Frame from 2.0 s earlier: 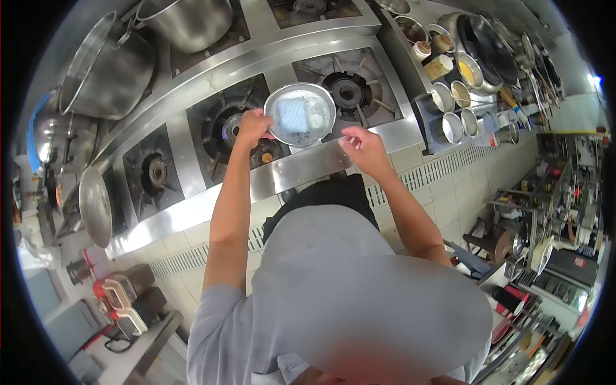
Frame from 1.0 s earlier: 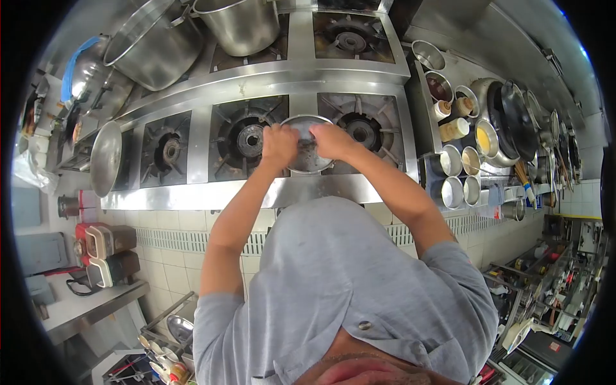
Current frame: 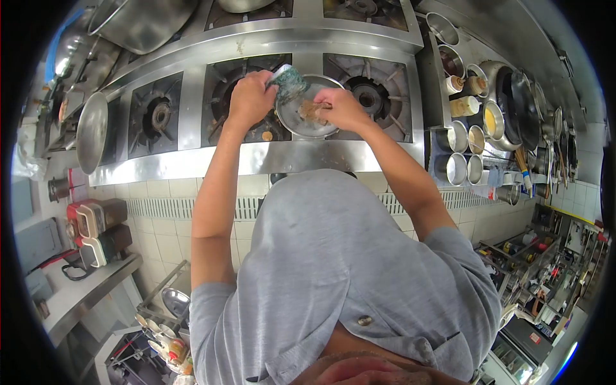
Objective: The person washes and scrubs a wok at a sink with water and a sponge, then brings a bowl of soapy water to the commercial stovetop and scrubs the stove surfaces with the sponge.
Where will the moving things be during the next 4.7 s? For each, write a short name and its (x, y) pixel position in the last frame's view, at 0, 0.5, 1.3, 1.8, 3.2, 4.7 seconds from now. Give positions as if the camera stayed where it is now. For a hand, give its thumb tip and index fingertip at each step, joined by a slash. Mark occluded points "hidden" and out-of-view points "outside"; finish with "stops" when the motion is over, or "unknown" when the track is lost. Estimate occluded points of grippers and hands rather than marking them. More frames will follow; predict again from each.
blue and green sponge: (287, 83) (307, 84) (309, 101) (311, 98) (300, 1) (323, 16)
brown scouring pad: (313, 111) (319, 93) (309, 108) (309, 107) hidden hidden
left hand: (275, 87)/(271, 78) (298, 94)/(304, 92) (214, 205)/(212, 210) (231, 179)/(233, 172) (242, 225)/(245, 232) (225, 198)/(224, 206)
right hand: (317, 113)/(319, 103) (323, 92)/(331, 80) (314, 108)/(314, 96) (311, 109)/(315, 89) (309, 7)/(307, 7) (328, 34)/(327, 22)

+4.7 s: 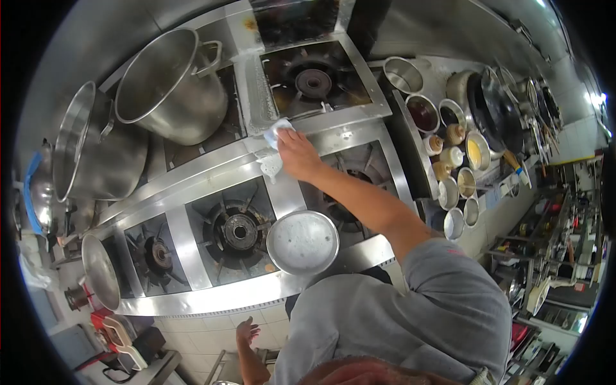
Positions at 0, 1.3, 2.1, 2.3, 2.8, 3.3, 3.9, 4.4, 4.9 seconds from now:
blue and green sponge: (279, 133) (373, 84) (341, 42) (355, 59) (353, 58) (355, 59) (361, 62) (365, 71) (362, 86)
left hand: (249, 316)/(251, 319) (260, 314)/(260, 318) (263, 316)/(264, 318) (274, 319)/(276, 322) (273, 312)/(276, 317) (274, 311)/(277, 316) stops
right hand: (291, 154)/(286, 139) (375, 97)/(375, 96) (348, 47)/(347, 46) (361, 65)/(359, 63) (357, 63)/(355, 61) (363, 65)/(359, 62) (366, 69)/(362, 67) (371, 77)/(366, 73) (348, 47)/(351, 48)

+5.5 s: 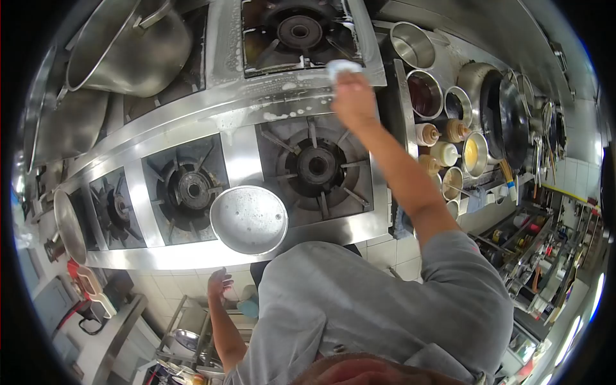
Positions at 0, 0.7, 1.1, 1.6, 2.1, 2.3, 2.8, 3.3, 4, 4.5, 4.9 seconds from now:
round metal bowl: (248, 219) (248, 219) (248, 219) (248, 219) (246, 220) (249, 217) (222, 203) (197, 176) stops
blue and green sponge: (344, 71) (373, 96) (221, 121) (243, 115) (238, 228) (239, 219) (213, 214) (190, 176) (215, 71) outside outside
brown scouring pad: hidden hidden hidden hidden (241, 233) (235, 229) (219, 222) (191, 183) (208, 75) hidden hidden
left hand: (223, 269)/(225, 271) (219, 281)/(221, 282) (193, 276)/(196, 278) (196, 283)/(199, 286) (219, 241)/(217, 241) (221, 229)/(219, 232) (189, 214)/(194, 211) (172, 190)/(177, 191) (168, 190)/(166, 196) (144, 222)/(149, 219) (135, 228)/(142, 229)
right hand: (339, 90)/(337, 79) (357, 99)/(364, 98) (228, 110)/(235, 107) (248, 102)/(253, 98) (241, 232)/(241, 221) (246, 230)/(242, 222) (225, 224)/(220, 208) (201, 184)/(198, 167) (215, 72)/(219, 60) outside outside

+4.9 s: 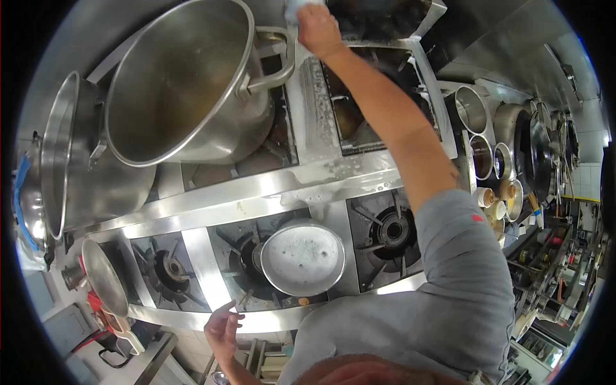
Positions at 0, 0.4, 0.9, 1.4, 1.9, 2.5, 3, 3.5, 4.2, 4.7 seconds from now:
blue and green sponge: (301, 10) (292, 12) (292, 31) (293, 52) (330, 41) (370, 40) (377, 39) (394, 36) (378, 42) (369, 38)
left hand: (234, 317)/(236, 314) (234, 320)/(234, 313) (238, 315)/(238, 311) (237, 310)/(235, 302) (241, 308)/(239, 301) (238, 309)/(235, 303) (235, 312)/(234, 308) (234, 308)/(233, 306) (242, 304)/(240, 298) (243, 302)/(240, 300)
right hand: (305, 25)/(303, 19) (298, 23)/(295, 18) (294, 45)/(287, 41) (309, 61)/(306, 55) (344, 46)/(341, 41) (376, 42)/(373, 38) (383, 42)/(383, 39) (397, 37)/(402, 38) (383, 41)/(380, 38) (378, 43)/(373, 38)

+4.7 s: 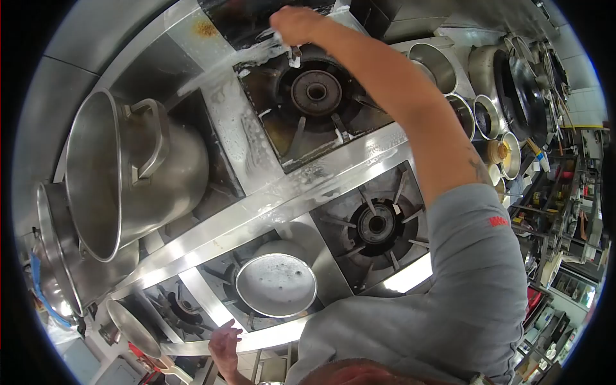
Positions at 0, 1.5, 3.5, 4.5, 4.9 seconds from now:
blue and green sponge: (278, 34) (347, 7) hidden hidden hidden
left hand: (233, 333)/(233, 330) (233, 328)/(232, 325) (230, 348)/(231, 344) stops
right hand: (288, 35)/(283, 31) (356, 7)/(357, 3) (150, 35)/(156, 24) (221, 98)/(217, 94) (216, 100)/(217, 93)

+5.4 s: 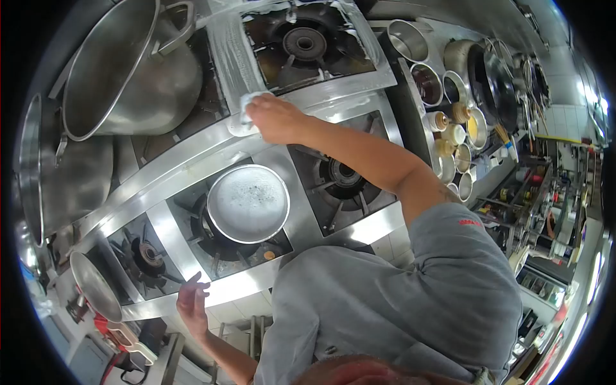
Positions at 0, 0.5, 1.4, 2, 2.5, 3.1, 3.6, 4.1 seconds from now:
blue and green sponge: (249, 107) (341, 82) (386, 85) (343, 1) outside (379, 76) (365, 86) (311, 110)
left hand: (200, 290)/(200, 283) (211, 307)/(210, 301) (219, 314)/(217, 307) (227, 293)/(228, 290) (216, 282)/(217, 280) (224, 295)/(224, 288) (225, 315)/(225, 309) (224, 248)/(226, 245)
right hand: (268, 120)/(257, 113) (346, 98)/(342, 88) (382, 101)/(388, 93) (350, 6)/(346, 2) (351, 5)/(351, 1) (370, 97)/(370, 93) (361, 104)/(359, 97) (319, 126)/(311, 117)

